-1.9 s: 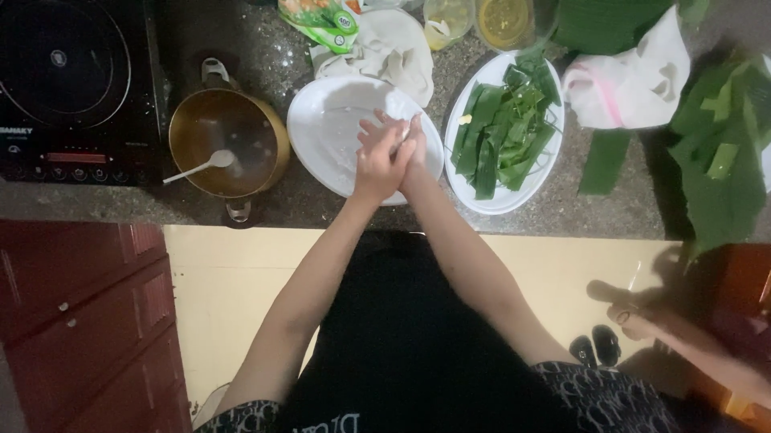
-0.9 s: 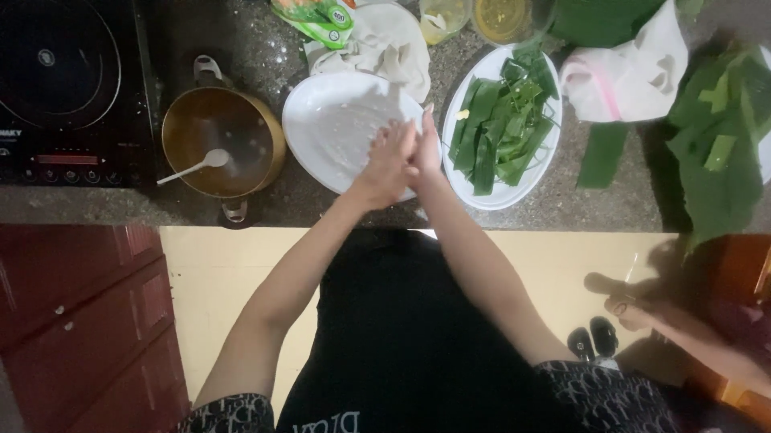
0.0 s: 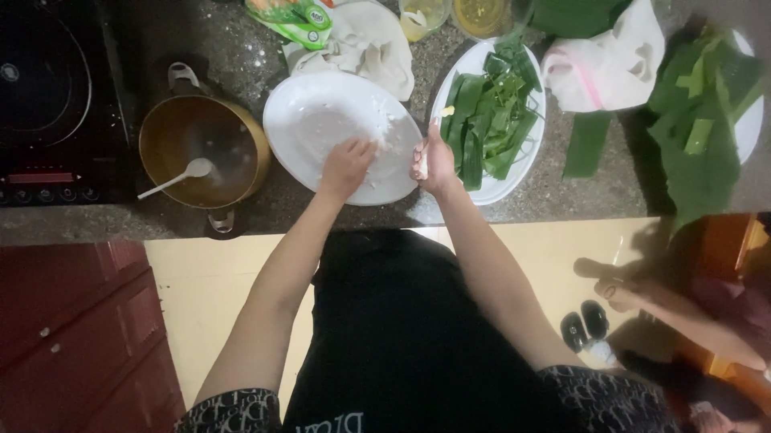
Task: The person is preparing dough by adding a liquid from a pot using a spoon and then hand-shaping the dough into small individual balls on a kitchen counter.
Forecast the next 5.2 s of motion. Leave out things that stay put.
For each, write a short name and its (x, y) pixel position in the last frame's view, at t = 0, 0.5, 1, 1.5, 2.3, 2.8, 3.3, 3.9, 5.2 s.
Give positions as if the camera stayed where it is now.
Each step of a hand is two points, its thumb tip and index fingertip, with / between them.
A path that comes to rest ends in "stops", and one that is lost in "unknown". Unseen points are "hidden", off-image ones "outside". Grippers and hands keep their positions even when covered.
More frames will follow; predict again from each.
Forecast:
white oval mixing plate: (343, 138) (343, 138) (341, 137) (342, 155) (351, 165) (349, 162) (352, 167) (353, 165) (359, 152)
left hand: (373, 156)/(372, 149) (374, 153)/(369, 158) (399, 148)/(401, 120) (374, 172)/(380, 168) (386, 191)/(387, 167) (393, 166)/(366, 137) (396, 194)/(398, 186) (329, 176)/(332, 160) (182, 172)/(186, 163)
right hand: (437, 120)/(418, 148) (428, 131)/(412, 148) (413, 151)/(418, 151) (413, 139)/(415, 140) (416, 139)/(418, 141) (415, 144)/(416, 143) (418, 142)/(420, 142) (424, 145)/(425, 148) (435, 126)/(435, 126)

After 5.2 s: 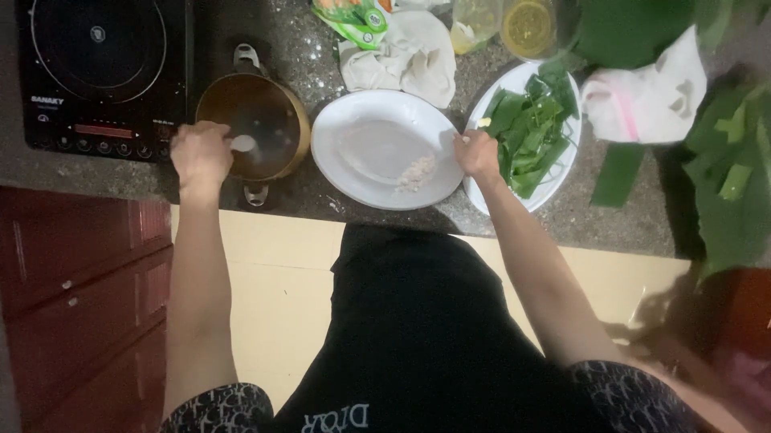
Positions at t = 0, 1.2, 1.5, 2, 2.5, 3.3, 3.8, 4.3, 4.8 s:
white plastic spoon: (231, 144) (266, 144) (359, 160) (390, 152) (340, 146) (260, 135) stops
white dough lump: hidden (485, 169) (493, 175) (503, 196) (460, 201) hidden hidden hidden hidden
clump of dough crumbs: (416, 173) (416, 173) (416, 173) (416, 173) (416, 173) (416, 168) (400, 169) (408, 167) (416, 166)
left hand: (224, 140)/(228, 133) (246, 155)/(247, 149) (343, 165)/(341, 161) (369, 159)/(368, 156) (272, 160)/(272, 150) (414, 209)/(420, 174) (402, 182)/(385, 157) (413, 176)/(412, 160) (415, 175)/(414, 160)
right hand: (465, 134)/(465, 135) (515, 124)/(492, 150) (532, 137)/(500, 149) (536, 156)/(508, 171) (452, 179)/(463, 180) (450, 164)/(453, 168) (448, 172)/(450, 177) stops

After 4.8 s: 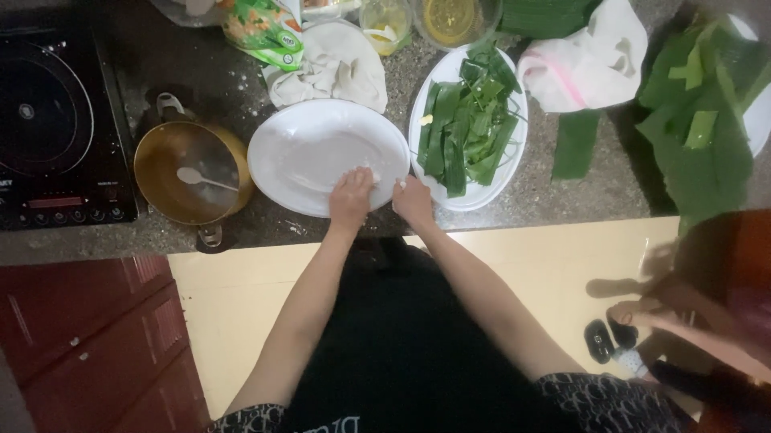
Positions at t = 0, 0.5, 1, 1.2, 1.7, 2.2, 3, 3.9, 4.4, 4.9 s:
white dough lump: hidden hidden hidden hidden hidden hidden hidden (392, 177) (410, 173) (378, 153)
clump of dough crumbs: (371, 177) (380, 173) (375, 175) (372, 175) (353, 183) hidden hidden hidden hidden hidden
left hand: (373, 185)/(368, 171) (373, 173)/(370, 174) (372, 187)/(387, 173) (364, 192)/(375, 181) (353, 192)/(357, 188) (371, 183)/(376, 174) (353, 193)/(352, 186) (354, 184)/(350, 177) (361, 183)/(365, 182) (379, 176)/(377, 149)
right hand: (397, 180)/(404, 181) (403, 182)/(408, 186) (403, 174)/(412, 175) (405, 175)/(413, 175) (401, 180)/(409, 182) (387, 142)/(359, 155) (354, 135)/(350, 156) (416, 137)/(403, 148) (431, 144)/(416, 163) (399, 141)/(378, 137)

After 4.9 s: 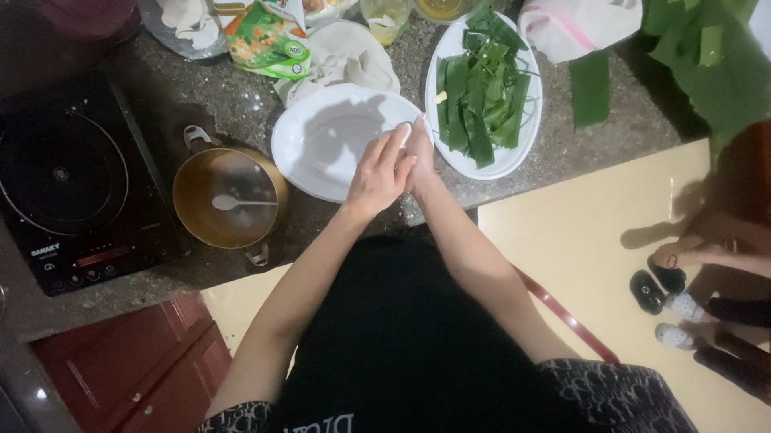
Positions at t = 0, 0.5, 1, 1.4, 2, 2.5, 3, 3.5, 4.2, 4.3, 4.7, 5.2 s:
white dough lump: (406, 136) (368, 152) (360, 166) (371, 162) (371, 151) (369, 150) (376, 156) (378, 151) (379, 141) (375, 141) (378, 144) (382, 138)
left hand: (415, 155)/(408, 129) (382, 132)/(373, 154) (363, 137)/(348, 129) (377, 187)/(366, 149) (402, 188)/(396, 144) (405, 201)/(398, 147) (384, 174)/(363, 138) (379, 174)/(386, 153) (383, 157)/(354, 124) (378, 158)/(356, 132) (370, 147)/(369, 132) (401, 184)/(393, 140)
right hand: (422, 121)/(399, 124) (394, 128)/(362, 134) (390, 148)/(395, 138) (388, 205)/(383, 167) (400, 196)/(396, 169) (410, 205)/(400, 178) (404, 210)/(397, 182) (403, 206)/(396, 183) (405, 209)/(397, 178) (404, 208)/(396, 178) (409, 174)/(416, 152) (415, 171)/(430, 145)

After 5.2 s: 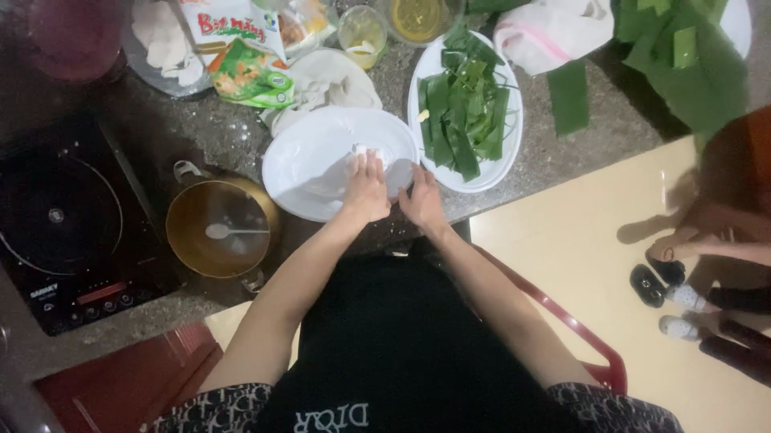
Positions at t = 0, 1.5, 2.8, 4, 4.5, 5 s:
left hand: (389, 202)/(378, 160) (371, 181)/(367, 159) (365, 177)/(375, 155) (375, 165)/(368, 158) (375, 182)/(372, 154) (391, 187)/(372, 133)
right hand: (401, 189)/(415, 162) (371, 174)/(372, 167) (376, 189)/(369, 176) (364, 131)/(343, 145) (365, 138)/(352, 153) (372, 138)/(355, 163)

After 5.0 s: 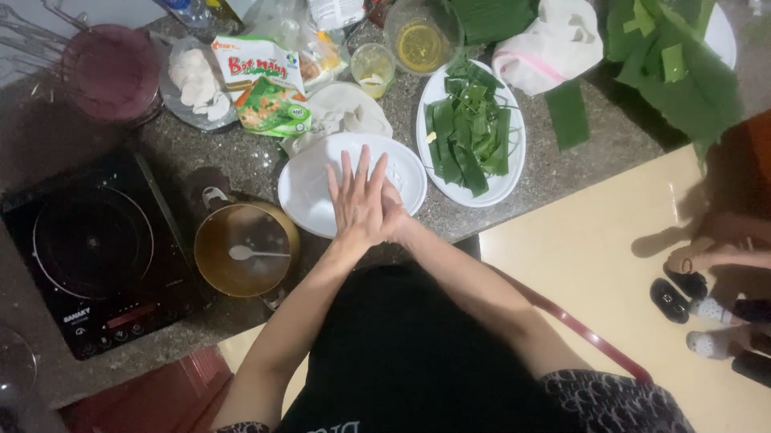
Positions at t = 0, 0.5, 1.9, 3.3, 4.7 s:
white dough lump: hidden (381, 196) (379, 188) hidden (339, 174)
left hand: (404, 204)/(385, 155) (371, 164)/(347, 128) (396, 198)/(382, 176) (364, 172)/(374, 139) (300, 135)/(343, 161)
right hand: (384, 162)/(369, 185) (392, 144)/(376, 181) (380, 160)/(362, 163) (385, 143)/(361, 175) (418, 134)/(390, 109)

